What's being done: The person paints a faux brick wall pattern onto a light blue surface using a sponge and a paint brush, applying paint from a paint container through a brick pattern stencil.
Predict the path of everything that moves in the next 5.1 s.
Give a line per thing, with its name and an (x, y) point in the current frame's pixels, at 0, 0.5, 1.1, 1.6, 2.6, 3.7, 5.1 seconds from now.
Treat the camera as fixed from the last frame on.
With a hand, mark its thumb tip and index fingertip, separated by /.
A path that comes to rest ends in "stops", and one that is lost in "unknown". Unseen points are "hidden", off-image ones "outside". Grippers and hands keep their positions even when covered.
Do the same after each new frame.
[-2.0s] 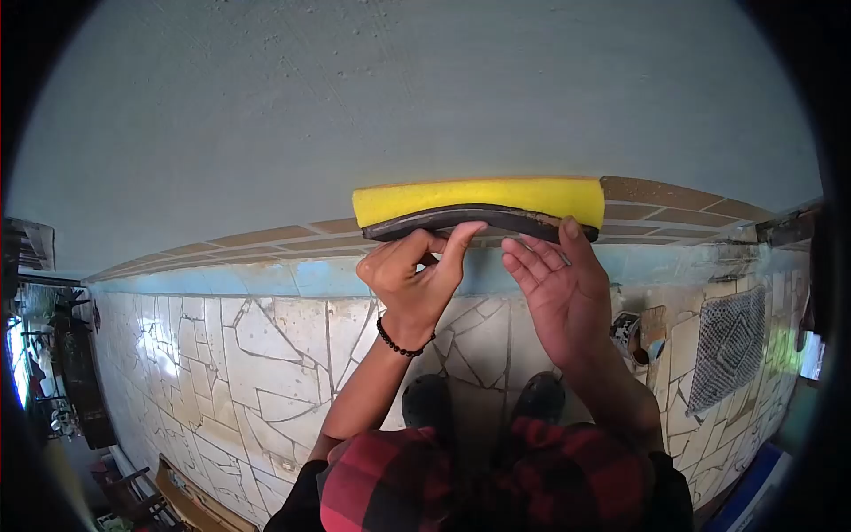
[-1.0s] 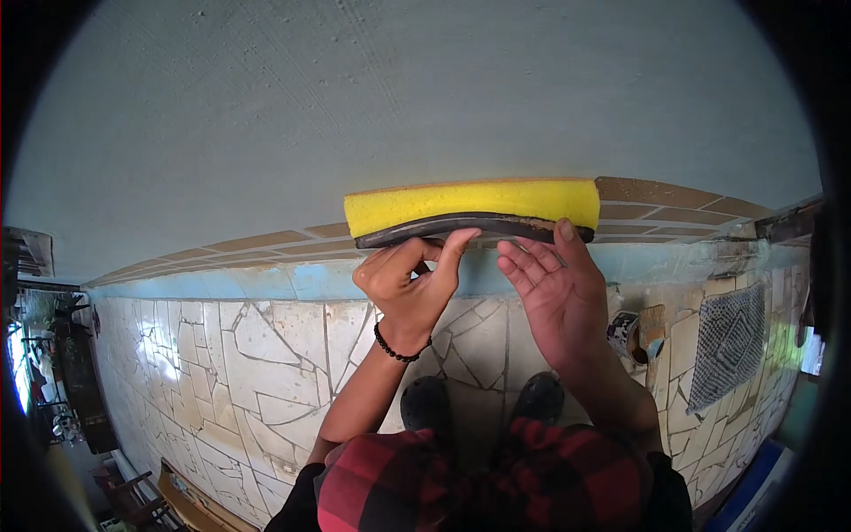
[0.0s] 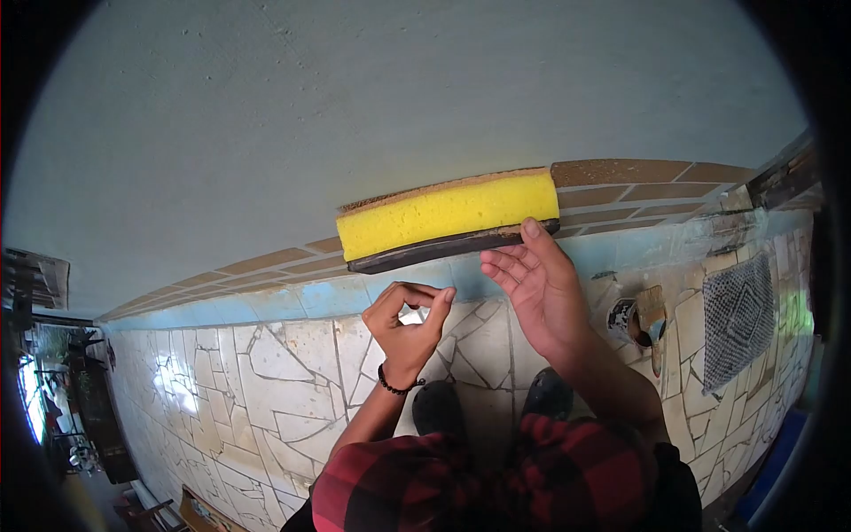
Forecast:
yellow rectangular sponge stamp: (448, 219) (449, 220) (459, 252) (469, 310) (401, 328) (369, 339) (351, 325)
left hand: (447, 286)/(431, 303) (445, 298)/(437, 314) (485, 331)/(472, 340) (470, 375)/(473, 328) (377, 364)/(392, 326) (334, 349)/(368, 326) (321, 342)/(352, 314)
right hand: (530, 224)/(516, 228) (528, 221)/(515, 229) (549, 257)/(528, 244) (537, 356)/(544, 281) (469, 369)/(470, 342) (578, 324)/(603, 294) (623, 340)/(671, 307)

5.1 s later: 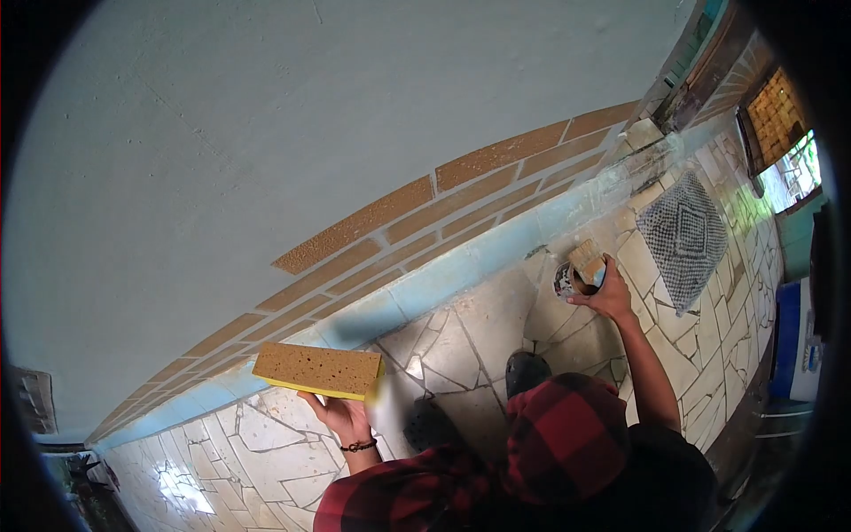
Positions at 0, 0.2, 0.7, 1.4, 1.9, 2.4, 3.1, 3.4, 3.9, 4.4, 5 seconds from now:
yellow rectangular sponge stamp: (316, 371) (314, 374) (266, 430) (225, 442) (235, 433) (252, 420) (262, 455) (266, 451) (271, 446) (273, 446) (283, 442)
small can of brown paint: (576, 281) (575, 280) (501, 312) (374, 383) (359, 384) (353, 403) (341, 402) stops
wide paint brush with blue ferrule: (594, 269) (593, 268) (496, 303) (364, 389) (334, 395) (322, 417) (312, 419) (300, 416) (271, 431) (278, 429) (298, 420)
left hand: (296, 394)/(315, 362) (293, 398)/(312, 364) (250, 444)/(263, 417) (214, 447)/(225, 428) (222, 434)/(239, 422) (236, 418)/(258, 412) (251, 459)/(261, 441) (256, 455)/(266, 439) (259, 450)/(269, 432) (262, 448)/(272, 431) (272, 446)/(284, 428)
right hand: (572, 300)/(607, 253) (574, 299)/(604, 258) (511, 337)/(497, 277) (400, 393)/(366, 352) (374, 406)/(349, 355) (367, 429)/(343, 380) (355, 423)/(315, 384) (339, 415)/(315, 383) (312, 411)/(295, 401) (316, 412)/(303, 406) (324, 413)/(318, 402)

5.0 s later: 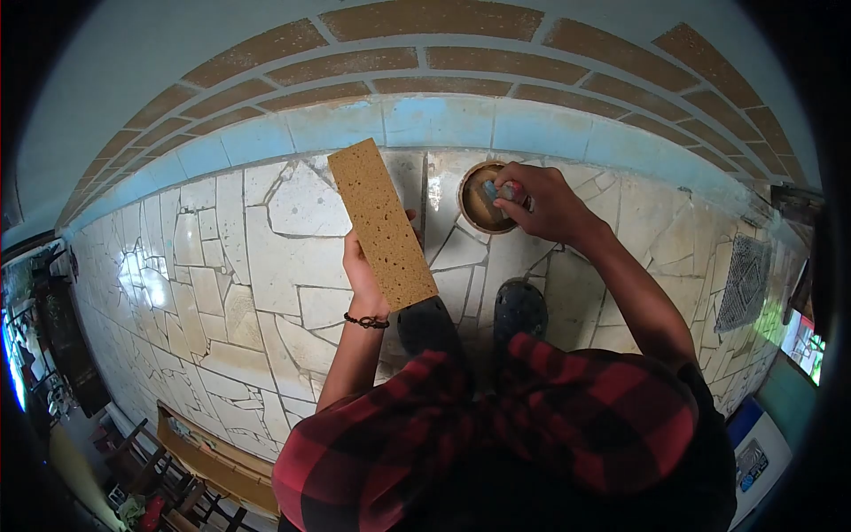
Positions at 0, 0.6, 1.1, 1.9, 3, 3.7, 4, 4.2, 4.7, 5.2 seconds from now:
yellow rectangular sponge stamp: (382, 225) (388, 226) (400, 225) (402, 223) (411, 225) (426, 222) (450, 225) (459, 234) (460, 244) (461, 247)
wide paint brush with blue ferrule: (495, 192) (496, 191) (505, 189) (522, 181) (521, 188) (532, 164) (524, 175) (506, 205) (518, 215) (511, 237)
left hand: (356, 226)/(395, 204) (363, 226)/(402, 208) (368, 223)/(402, 207) (372, 219)/(403, 208) (379, 217)/(410, 208) (394, 218)/(433, 212) (422, 215)/(460, 214) (431, 215)/(467, 213) (433, 224)/(470, 225) (434, 227)/(471, 232)
right hand: (500, 203)/(503, 185) (502, 200)/(504, 182) (517, 186)/(520, 169) (556, 158)/(554, 144) (558, 147)/(551, 170) (575, 127)/(567, 147) (567, 91)/(558, 126) (543, 107)/(540, 139) (554, 112)/(557, 147) (540, 135)/(548, 156)

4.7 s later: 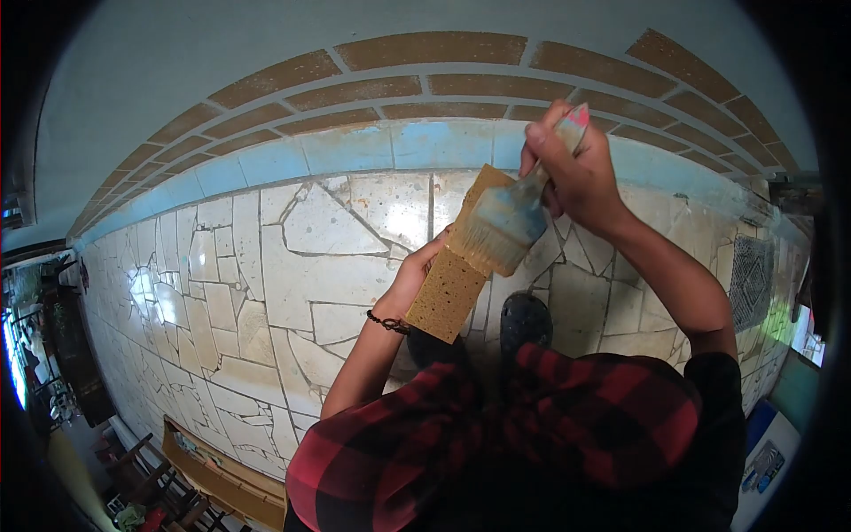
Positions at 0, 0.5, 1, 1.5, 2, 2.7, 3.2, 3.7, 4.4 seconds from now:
yellow rectangular sponge stamp: (464, 254) (465, 256) (464, 262) (465, 264) (463, 258) (449, 261) (455, 225) (445, 215) (443, 215)
wide paint brush with blue ferrule: (509, 214) (503, 231) (511, 196) (521, 158) (527, 135) (530, 124) (471, 205) (447, 252) (446, 297)
left hand: (439, 236)/(473, 236) (439, 238)/(474, 242) (437, 240)/(472, 240) (435, 245)/(465, 235) (429, 247)/(460, 238) (424, 244)/(466, 245) (425, 219)/(457, 210) (415, 209)/(444, 193) (412, 209)/(438, 195)
right hand: (533, 123)/(540, 154) (520, 142)/(531, 161) (524, 106)/(538, 133) (530, 68)/(543, 101) (543, 44)/(551, 78) (552, 34)/(553, 68) (491, 249)/(523, 230) (471, 324)/(491, 295) (465, 362)/(506, 334)

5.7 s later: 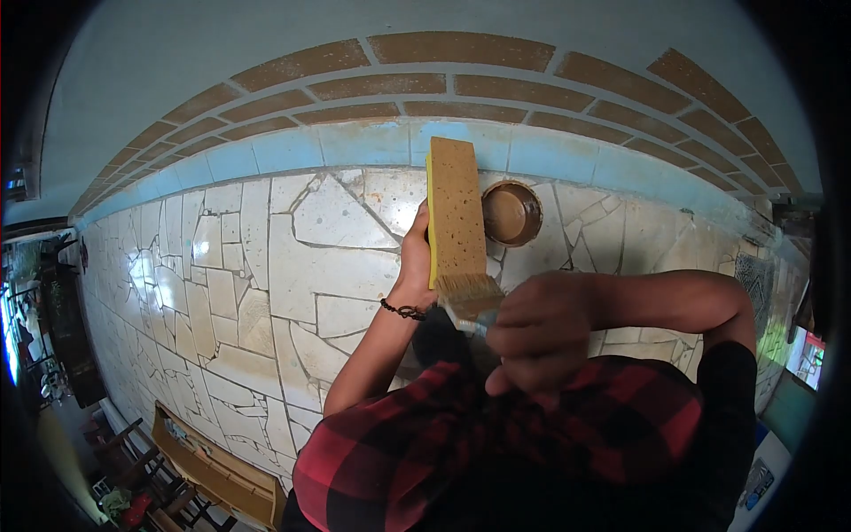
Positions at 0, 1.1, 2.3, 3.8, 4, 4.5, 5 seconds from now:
yellow rectangular sponge stamp: (456, 215) (474, 229) (473, 240) (479, 237) (479, 245) (473, 234) (473, 249)
wide paint brush with blue ferrule: (476, 310) (474, 280) (536, 141) (512, 208) (547, 138) (485, 309) (557, 133)
left hand: (423, 204)/(454, 195) (446, 217)/(471, 207) (444, 218)/(475, 215) (449, 220)/(475, 209) (447, 220)/(475, 212) stops
right hand: (493, 379)/(521, 356) (490, 287)/(509, 272) (548, 104)/(563, 113) (525, 149)/(536, 150) (563, 99)/(575, 104) (507, 339)/(535, 324) (571, 102)/(583, 104)

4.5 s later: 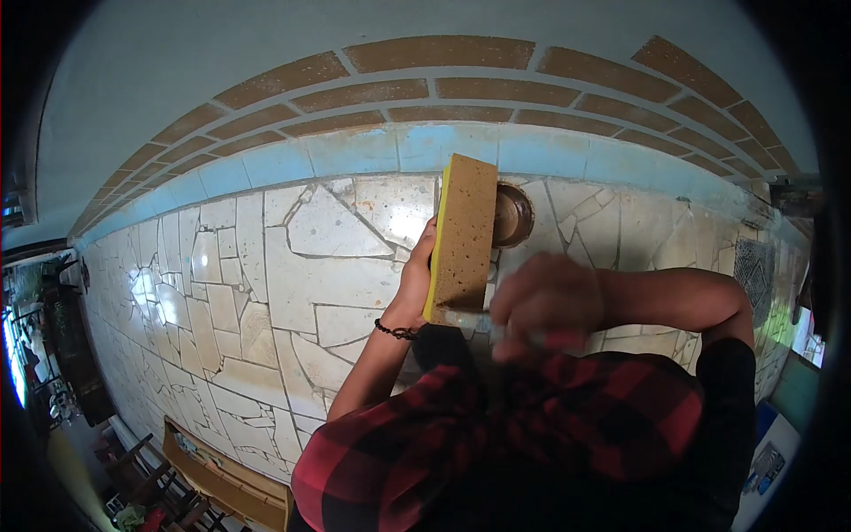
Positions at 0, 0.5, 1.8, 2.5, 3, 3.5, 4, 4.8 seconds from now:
yellow rectangular sponge stamp: (463, 239) (464, 254) (465, 244) (429, 234) (401, 224) (401, 227) (405, 227) (416, 227)
wide paint brush with blue ferrule: (472, 319) (537, 135) (489, 194) (478, 262) (507, 207) (503, 206) (498, 210) (530, 198)
left hand: (436, 229)/(459, 212) (434, 232)/(458, 219) (430, 230)/(467, 230) (407, 233)/(430, 221) (381, 227)/(408, 215) (381, 229)/(406, 217) (383, 230)/(409, 217) (392, 228)/(422, 218)
right hand: (496, 348)/(522, 333) (549, 102)/(564, 102) (488, 121)/(507, 135) (496, 282)/(507, 247) (504, 200)/(520, 197) (509, 194)/(520, 192) (493, 229)/(500, 219) (560, 158)/(556, 169)

